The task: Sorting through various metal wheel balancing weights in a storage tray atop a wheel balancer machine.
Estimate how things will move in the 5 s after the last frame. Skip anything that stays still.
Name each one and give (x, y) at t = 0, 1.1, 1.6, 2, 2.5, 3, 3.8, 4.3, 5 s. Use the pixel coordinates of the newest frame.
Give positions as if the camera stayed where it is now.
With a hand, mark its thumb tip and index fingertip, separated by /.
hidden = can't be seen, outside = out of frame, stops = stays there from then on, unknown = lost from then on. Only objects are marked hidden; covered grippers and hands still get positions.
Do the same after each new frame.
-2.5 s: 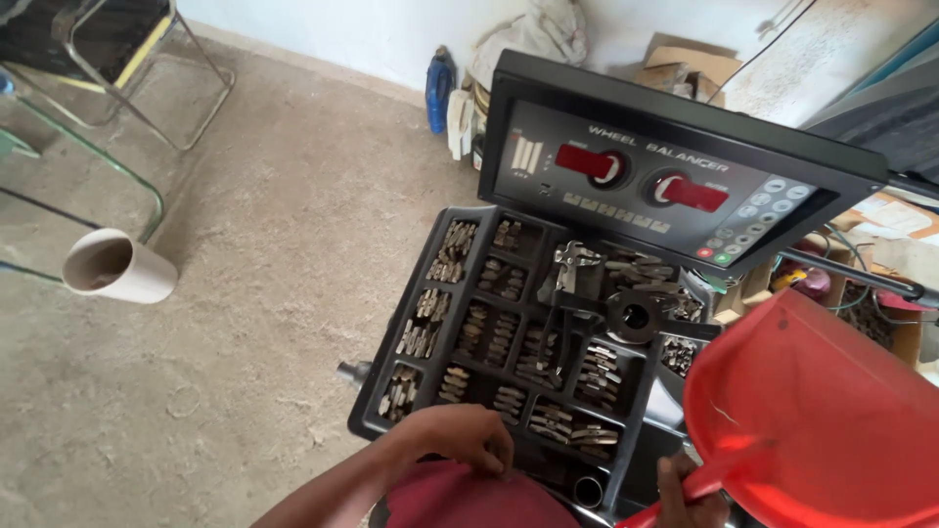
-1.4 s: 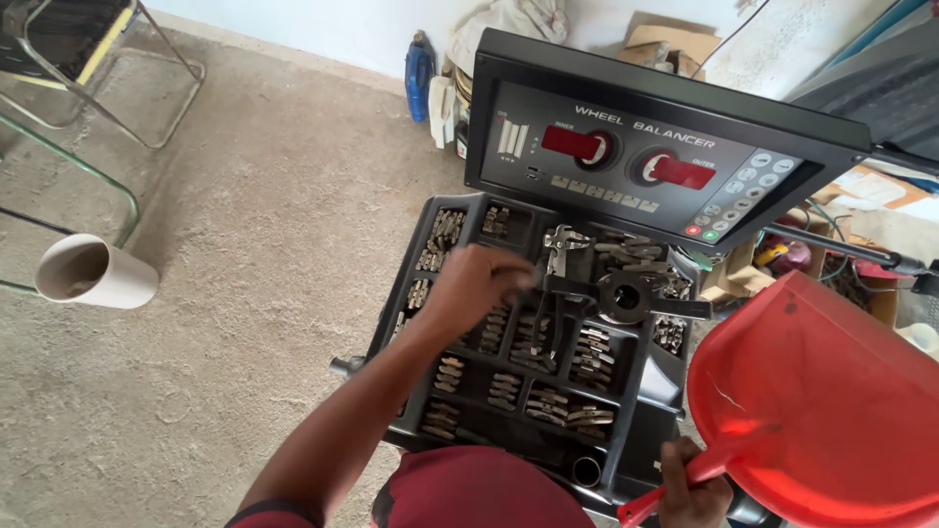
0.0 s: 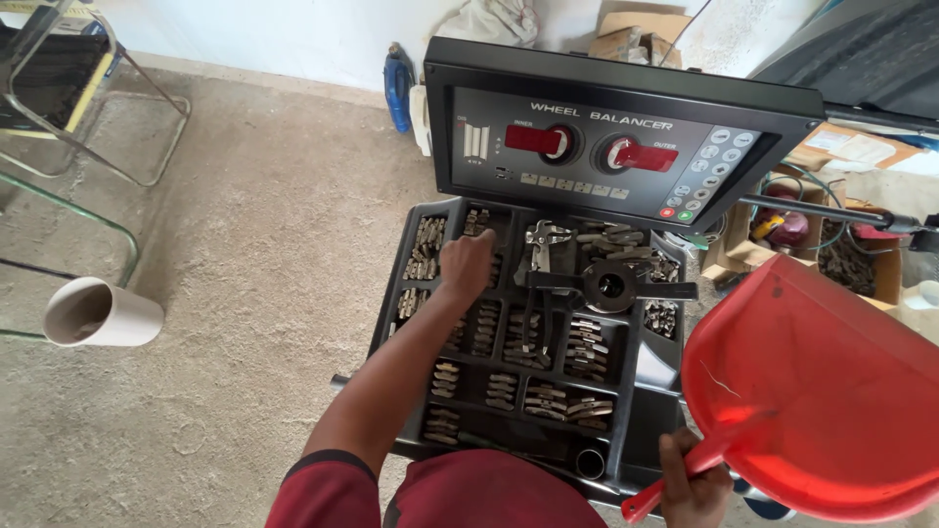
red plastic dustpan: (804, 390) (805, 392) (799, 389) (805, 397) (807, 393) (786, 372) (796, 394) stops
left hand: (482, 246)/(485, 243) (479, 261)/(474, 262) (479, 245)/(484, 247) (486, 261)/(490, 263) (466, 249)/(464, 247) (520, 372)/(536, 366) (475, 272)/(476, 268) stops

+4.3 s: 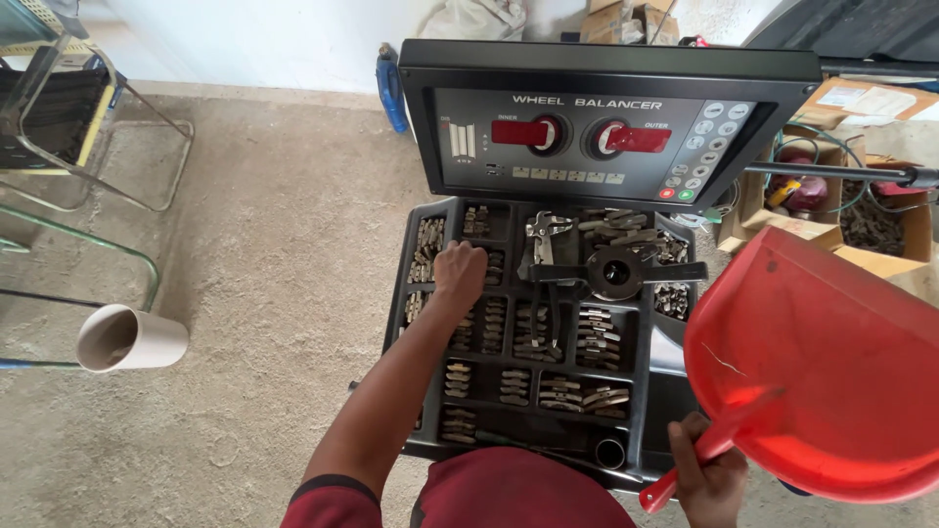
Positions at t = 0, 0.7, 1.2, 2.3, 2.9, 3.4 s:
left hand: (473, 269)/(471, 270) (474, 272)/(470, 273) (475, 261)/(466, 258) (469, 217)/(468, 212) (469, 216)/(474, 212) (472, 217)/(462, 214)

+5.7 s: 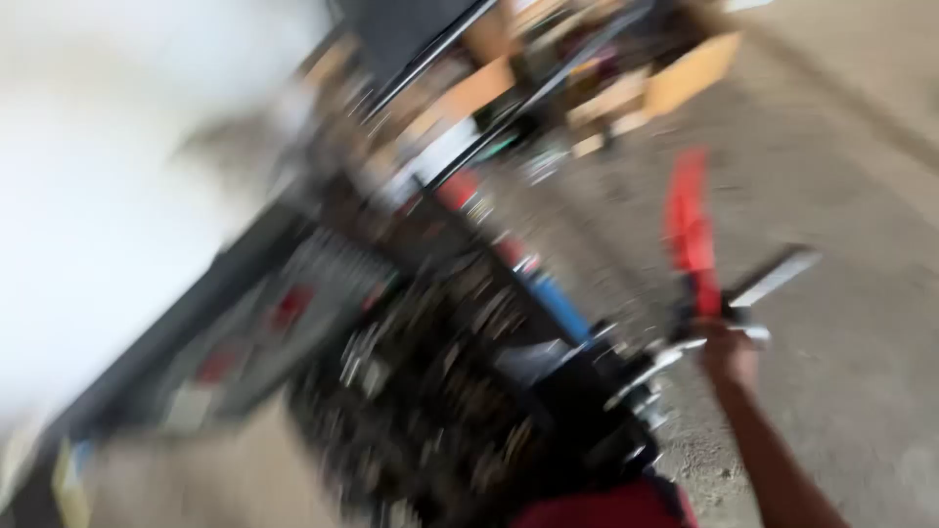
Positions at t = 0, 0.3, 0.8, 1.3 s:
red plastic dustpan: (691, 235) (823, 268) (407, 485) outside
right hand: (713, 327)/(697, 329) (770, 404)/(753, 410) outside outside

